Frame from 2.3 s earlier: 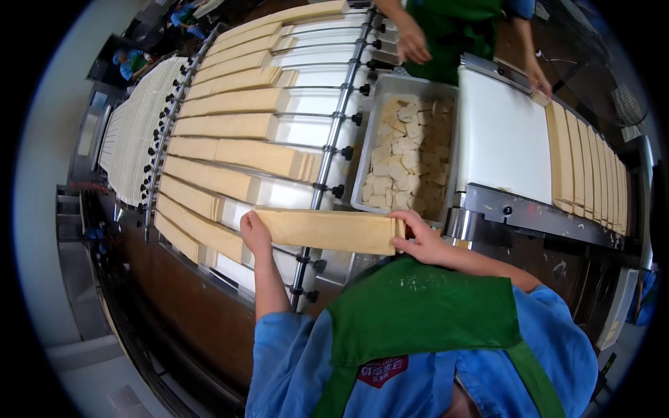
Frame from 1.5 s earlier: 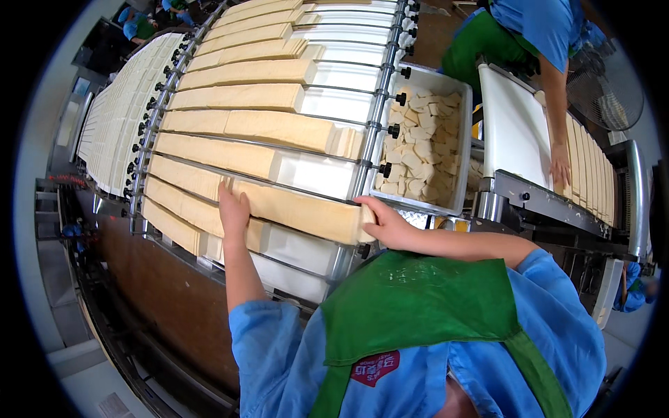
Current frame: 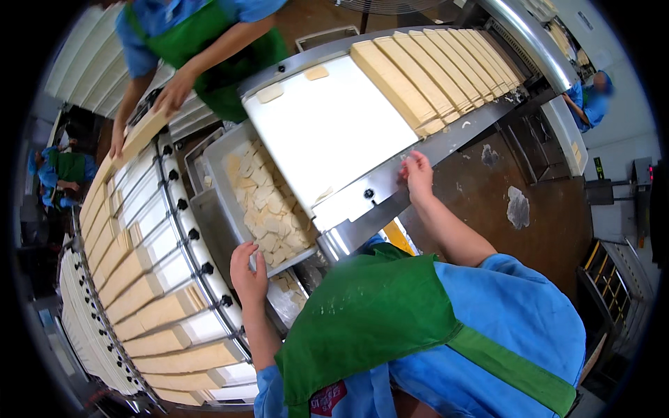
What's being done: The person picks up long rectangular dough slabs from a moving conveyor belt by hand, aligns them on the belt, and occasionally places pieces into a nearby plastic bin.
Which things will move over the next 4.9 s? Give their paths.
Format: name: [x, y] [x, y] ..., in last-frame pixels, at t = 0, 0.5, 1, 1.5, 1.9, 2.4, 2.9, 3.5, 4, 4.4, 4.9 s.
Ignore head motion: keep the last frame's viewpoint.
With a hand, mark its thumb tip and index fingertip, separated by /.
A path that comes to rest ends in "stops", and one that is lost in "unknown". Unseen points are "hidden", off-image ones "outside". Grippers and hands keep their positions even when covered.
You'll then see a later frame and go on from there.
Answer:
long sliced dough slab: [395, 89] [395, 89] [398, 87] [341, 105] [319, 154] [234, 323] [259, 404] [233, 405] [205, 406] stops
small square dough end piece: hidden hidden hidden hidden hidden hidden [301, 380] [278, 386] [281, 371] hidden hidden
left hand: [259, 253]/[255, 246] [330, 147]/[328, 141] [372, 65]/[359, 48] [314, 95]/[285, 86] [280, 169]/[256, 175] [188, 346]/[192, 343] [220, 394]/[224, 392] [203, 392]/[203, 394] [235, 378]/[233, 374] [240, 333]/[240, 328] [302, 210]/[302, 207]
right hand: [405, 158]/[405, 153] [416, 131]/[429, 126] [412, 142]/[426, 131] [391, 150]/[392, 140] [373, 163]/[365, 133] [294, 280]/[273, 263] [307, 380]/[284, 377] [273, 385]/[270, 381] [271, 363]/[277, 364] [333, 257]/[328, 256] [432, 137]/[438, 134]

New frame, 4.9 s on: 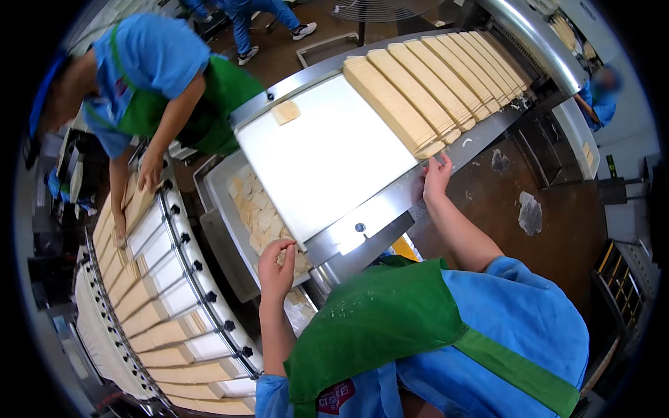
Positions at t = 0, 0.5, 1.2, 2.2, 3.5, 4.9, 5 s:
long sliced dough slab: [389, 107] [390, 106] [378, 119] [227, 258] [156, 315] stops
small square dough end piece: hidden hidden hidden [290, 217] [227, 258] hidden hidden
small stack of dough slices: hidden hidden hidden hidden [188, 301] [187, 320] [185, 320]
left hand: [291, 246]/[291, 243] [337, 133]/[334, 129] [345, 96]/[320, 84] [176, 276]/[182, 275] [197, 298]/[178, 299] [196, 314]/[177, 317] [194, 312]/[176, 315]
right hand: [429, 157]/[436, 153] [416, 156]/[429, 146] [411, 163]/[416, 150] [284, 231]/[271, 202] [238, 269]/[227, 256] [319, 257]/[312, 254] [319, 257]/[312, 253]

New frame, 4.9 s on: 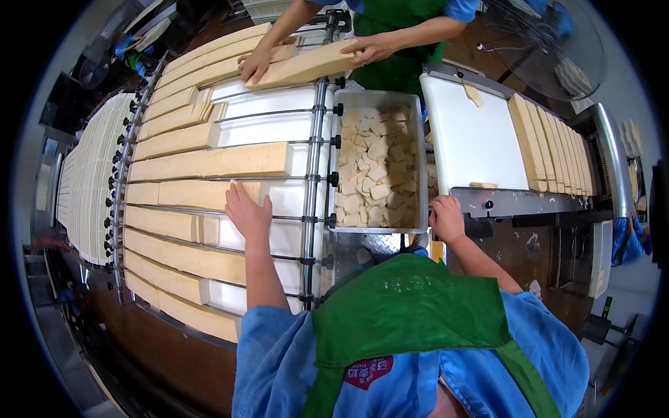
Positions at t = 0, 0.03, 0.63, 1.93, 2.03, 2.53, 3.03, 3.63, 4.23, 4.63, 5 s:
long sliced dough slab: [526, 141] [526, 141] [526, 141] [527, 141] [522, 140] [504, 139] [473, 154] [326, 224] [267, 239] [261, 240] [239, 236]
small square dough end piece: hidden hidden hidden hidden hidden hidden hidden [403, 222] [345, 241] [335, 244] [304, 244]
left hand: [263, 194]/[239, 184] [263, 191]/[239, 181] [257, 193]/[232, 181] [495, 117]/[496, 107] [504, 112]/[504, 99] [483, 111]/[471, 92] [432, 140]/[408, 136] [236, 214]/[234, 211] [216, 218]/[213, 217] [212, 225]/[200, 225] [222, 225]/[210, 220]
right hand: [436, 211]/[433, 205] [436, 211]/[433, 205] [434, 214]/[433, 211] [514, 187]/[526, 185] [514, 188]/[526, 185] [512, 189]/[515, 182] [496, 182]/[500, 161] [401, 230]/[393, 201] [342, 246]/[329, 221] [334, 245]/[325, 230] [309, 246]/[298, 236]

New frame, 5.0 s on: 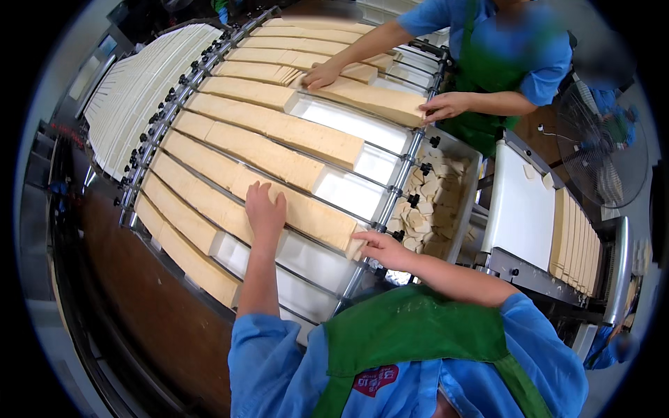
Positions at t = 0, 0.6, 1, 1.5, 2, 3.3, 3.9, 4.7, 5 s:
long sliced dough slab: [298, 212] [274, 200] [274, 200] [274, 200] [274, 200] [274, 200] [274, 200] [274, 200] hidden
long sliced dough slab: [558, 232] [558, 232] [558, 232] [558, 232] [561, 231] [471, 237] [314, 311] [258, 279] hidden
small square dough end piece: hidden hidden hidden hidden hidden hidden [368, 327] [432, 251] hidden
left hand: [279, 194]/[268, 184] [368, 208]/[369, 204] [454, 212]/[452, 210] [522, 218]/[521, 216] [552, 201]/[555, 188] [395, 199]/[370, 192] [247, 265]/[245, 261] [356, 281]/[358, 273] [374, 241]/[371, 222]
right hand: [362, 249]/[353, 236] [449, 262]/[447, 258] [512, 268]/[511, 264] [536, 264]/[540, 266] [534, 267]/[542, 268] [491, 261]/[495, 236] [374, 335]/[357, 313] [449, 278]/[457, 260] [439, 348]/[444, 340]

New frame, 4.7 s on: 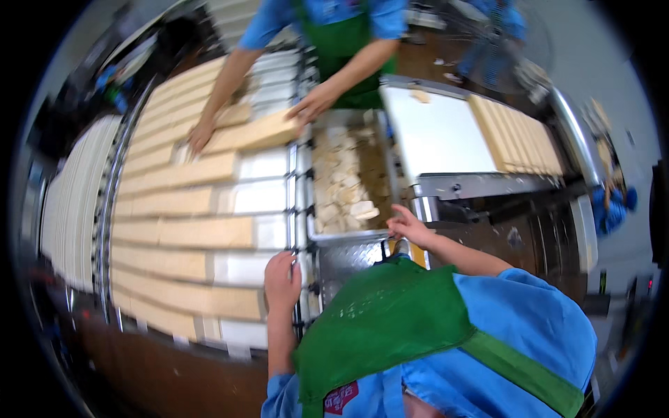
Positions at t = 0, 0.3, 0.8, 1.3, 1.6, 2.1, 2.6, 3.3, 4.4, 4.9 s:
left hand: [298, 265]/[295, 258] [299, 225]/[288, 211] [295, 223]/[281, 209] [294, 224]/[279, 208] [292, 225]/[281, 209] [302, 229]/[281, 214] [298, 228]/[281, 216] [291, 221]/[282, 209] [393, 140]/[397, 136] [445, 114]/[447, 104]
right hand: [391, 225]/[393, 206] [434, 295]/[436, 285] [428, 292]/[429, 282] [427, 296]/[430, 286] [441, 291]/[446, 281] [595, 233]/[600, 231] [438, 312]/[440, 310] [439, 289]/[442, 284] [486, 169]/[490, 171] [477, 167]/[484, 166]

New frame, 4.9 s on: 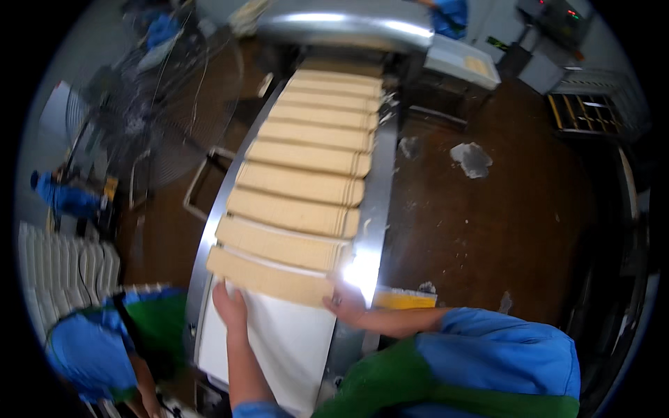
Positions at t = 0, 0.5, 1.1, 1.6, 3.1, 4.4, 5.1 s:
long sliced dough slab: [272, 278] [265, 283] [271, 384] outside outside outside outside
small square dough end piece: hidden hidden hidden [293, 407] outside hidden hidden
left hand: [237, 290]/[223, 279] [239, 251]/[215, 251] [257, 387]/[248, 392] outside outside outside outside
right hand: [325, 298]/[329, 276] [333, 297]/[334, 277] [327, 339]/[299, 314] [297, 409]/[278, 399] outside [341, 413]/[338, 411] [341, 407]/[334, 409]

